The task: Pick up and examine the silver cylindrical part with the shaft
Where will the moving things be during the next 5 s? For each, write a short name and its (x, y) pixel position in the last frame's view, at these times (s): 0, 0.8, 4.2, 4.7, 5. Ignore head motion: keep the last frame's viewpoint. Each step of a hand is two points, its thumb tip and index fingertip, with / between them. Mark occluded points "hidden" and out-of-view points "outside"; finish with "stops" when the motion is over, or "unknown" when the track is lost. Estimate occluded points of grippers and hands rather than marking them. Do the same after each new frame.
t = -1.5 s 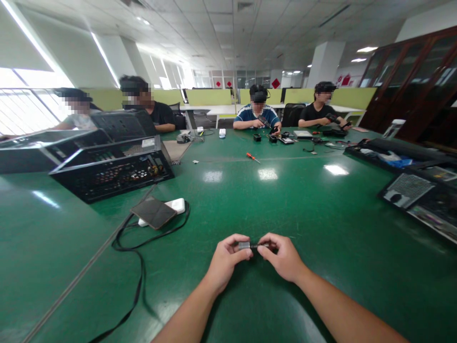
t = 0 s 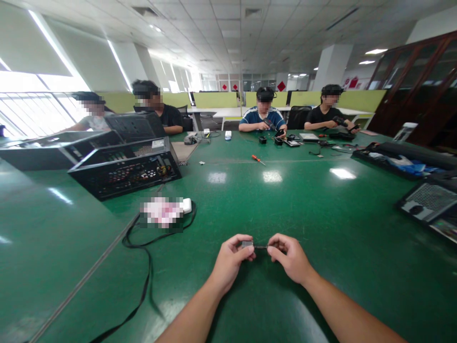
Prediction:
silver cylindrical part with shaft: (251, 246) (251, 247) hidden hidden (248, 263)
long black cable: (151, 264) (151, 264) (132, 275) (147, 264) (147, 264)
right hand: (268, 248)/(268, 250) (269, 247)/(270, 250) outside (183, 298)/(182, 286) (274, 245)/(261, 241)

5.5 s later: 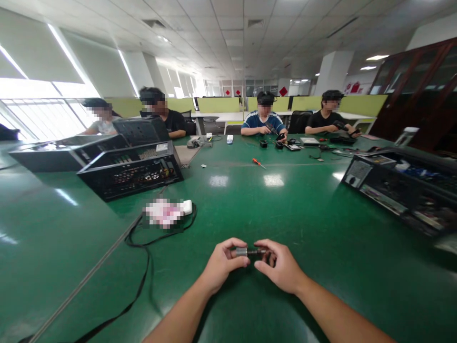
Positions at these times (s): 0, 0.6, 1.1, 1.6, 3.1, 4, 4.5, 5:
right hand: (257, 265)/(254, 247) (255, 261)/(252, 256) (255, 260)/(253, 257) (256, 260)/(253, 257) (258, 259)/(255, 257) (263, 260)/(260, 259) (265, 259)/(262, 258) (266, 258)/(264, 257)

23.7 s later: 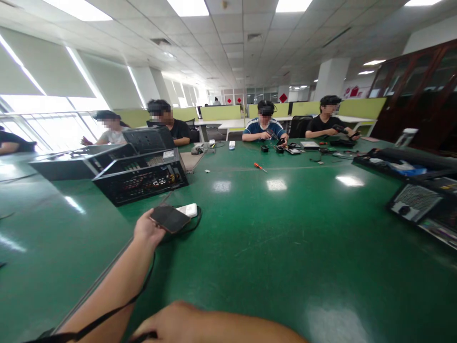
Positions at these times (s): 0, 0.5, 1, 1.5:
silver cylindrical part with shaft: hidden (263, 297) (272, 260) (278, 274)
black smartphone: (170, 219) (168, 226) (175, 228) (175, 228)
left hand: (158, 211)/(163, 207) (156, 219)/(159, 213) (243, 321)/(236, 275) (283, 284)/(280, 267)
right hand: outside (268, 294)/(256, 292) (276, 262)/(266, 258) (292, 282)/(278, 254)

